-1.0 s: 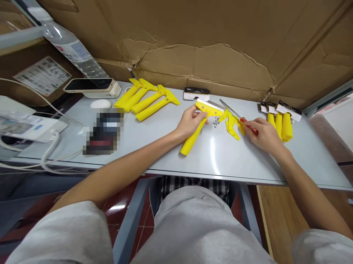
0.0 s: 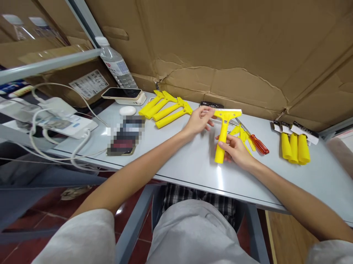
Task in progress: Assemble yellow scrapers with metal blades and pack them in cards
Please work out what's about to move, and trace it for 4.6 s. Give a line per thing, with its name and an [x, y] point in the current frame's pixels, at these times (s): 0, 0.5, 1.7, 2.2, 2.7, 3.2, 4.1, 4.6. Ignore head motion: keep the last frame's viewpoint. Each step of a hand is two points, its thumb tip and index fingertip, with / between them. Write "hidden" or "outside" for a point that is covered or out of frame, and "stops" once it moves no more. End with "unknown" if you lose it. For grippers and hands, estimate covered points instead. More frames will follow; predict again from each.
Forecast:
yellow scraper with blade: [223, 134] [228, 133] [230, 137] [254, 123] [248, 126] [248, 126] [257, 122] [263, 121]
black and white packaging card: [211, 107] [210, 108] [209, 99] [233, 115] [226, 124] [223, 127] [225, 133] [232, 130]
left hand: [217, 109]/[212, 112] [204, 114]/[203, 106] [200, 97]/[198, 92] [224, 127]/[220, 122] [224, 125]/[223, 107] [222, 129]/[222, 122] [225, 144]/[218, 143] [230, 139]/[221, 139]
right hand: [216, 142]/[215, 139] [221, 140]/[218, 139] [228, 140]/[219, 143] [246, 126]/[239, 127] [239, 130]/[235, 132] [239, 130]/[235, 132] [250, 121]/[245, 125] [250, 121]/[244, 125]

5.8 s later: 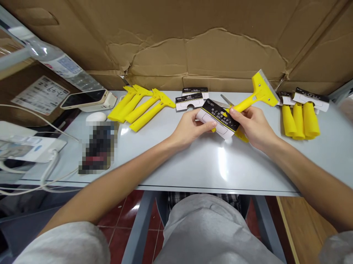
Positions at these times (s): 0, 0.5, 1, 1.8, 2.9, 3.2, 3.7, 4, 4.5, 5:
yellow scraper with blade: [243, 106] [235, 108] [208, 128] [213, 133] [215, 138] [217, 136] [217, 152] [215, 155] [211, 154] [212, 155]
black and white packaging card: [218, 120] [221, 121] [215, 112] [226, 104] [213, 108] [210, 107] [206, 124] [206, 128] stops
left hand: [223, 126]/[214, 121] [223, 127]/[217, 122] [217, 117]/[209, 112] [221, 135]/[210, 97] [213, 114]/[208, 109] [205, 111]/[200, 104] [203, 127]/[205, 115] [202, 130]/[205, 121] [201, 127]/[204, 120] [200, 124]/[201, 119]
right hand: [228, 110]/[226, 114] [245, 94]/[240, 101] [232, 107]/[224, 108] [232, 109]/[236, 108] [211, 137]/[217, 117] [213, 137]/[223, 108] [213, 145]/[209, 140] [210, 148]/[210, 145] [211, 147]/[207, 141] [211, 148]/[207, 142]

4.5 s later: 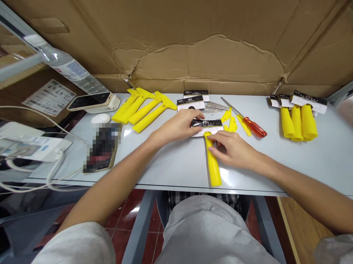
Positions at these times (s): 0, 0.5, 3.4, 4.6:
yellow scraper with blade: [211, 155] [212, 155] [302, 118] [297, 116]
black and white packaging card: [206, 128] [208, 128] [289, 99] [296, 98]
left hand: [201, 128]/[204, 121] [200, 126]/[201, 121] [190, 112]/[191, 110] [161, 102]/[159, 98]
right hand: [211, 148]/[207, 142] [211, 148]/[208, 143] [290, 107]/[298, 106] [246, 106]/[247, 110]

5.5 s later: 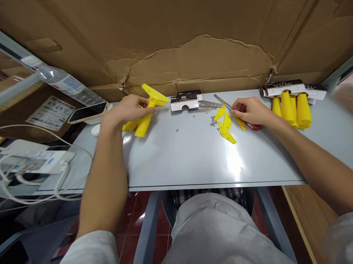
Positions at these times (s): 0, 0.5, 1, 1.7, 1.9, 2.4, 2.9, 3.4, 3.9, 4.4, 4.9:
yellow scraper body: [175, 127] [197, 133] [213, 143] [212, 157] [213, 156] [215, 150] [215, 152] [214, 151] [216, 147] stops
metal scraper blade: hidden hidden hidden hidden hidden hidden [192, 110] [194, 111] [207, 105] [210, 110] [210, 113]
right hand: [233, 112]/[233, 112] [235, 104]/[234, 105] [212, 124]/[217, 126] [208, 138]/[211, 137] [208, 136]/[213, 135] [210, 130]/[212, 129] [210, 130]/[212, 131] [209, 131]/[211, 132] [212, 126]/[210, 125] stops

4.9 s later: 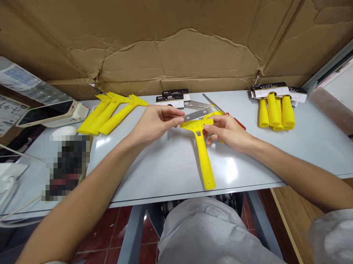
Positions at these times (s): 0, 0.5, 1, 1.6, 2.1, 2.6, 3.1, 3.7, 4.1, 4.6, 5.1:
metal scraper blade: [197, 114] [198, 115] [198, 119] [200, 120] [199, 120] [199, 121] [199, 122] [199, 122] [197, 121] [196, 121] [195, 124]
left hand: [187, 120]/[184, 118] [187, 121]/[184, 119] [188, 122]/[187, 121] [187, 122]/[186, 121] [187, 123]/[185, 118] [187, 123]/[184, 115] [188, 125]/[185, 117] [192, 126]/[184, 117] [188, 123]/[184, 117] [185, 123]/[182, 116] [190, 128]/[185, 119]
right hand: [199, 129]/[198, 128] [199, 129]/[197, 128] [200, 129]/[198, 130] [200, 129]/[198, 128] [200, 128]/[196, 127] [200, 129]/[202, 131] [202, 125]/[204, 128] [204, 121]/[204, 126] [204, 123]/[204, 126] [205, 124]/[206, 125] [204, 125]/[203, 127]

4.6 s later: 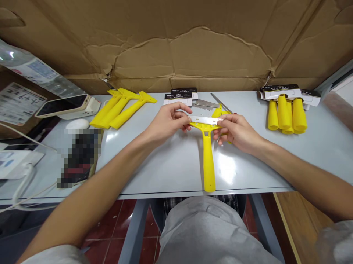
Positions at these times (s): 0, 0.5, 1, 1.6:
yellow scraper body: [208, 154] [207, 156] [207, 159] [205, 161]
metal scraper blade: [205, 120] [203, 123] [202, 124] [201, 127]
left hand: [193, 122]/[191, 114] [199, 126]/[193, 118] [199, 127]/[196, 119] [200, 130]/[195, 118]
right hand: [213, 124]/[213, 125] [212, 125]/[211, 127] [210, 127]/[211, 131] [210, 128]/[209, 130]

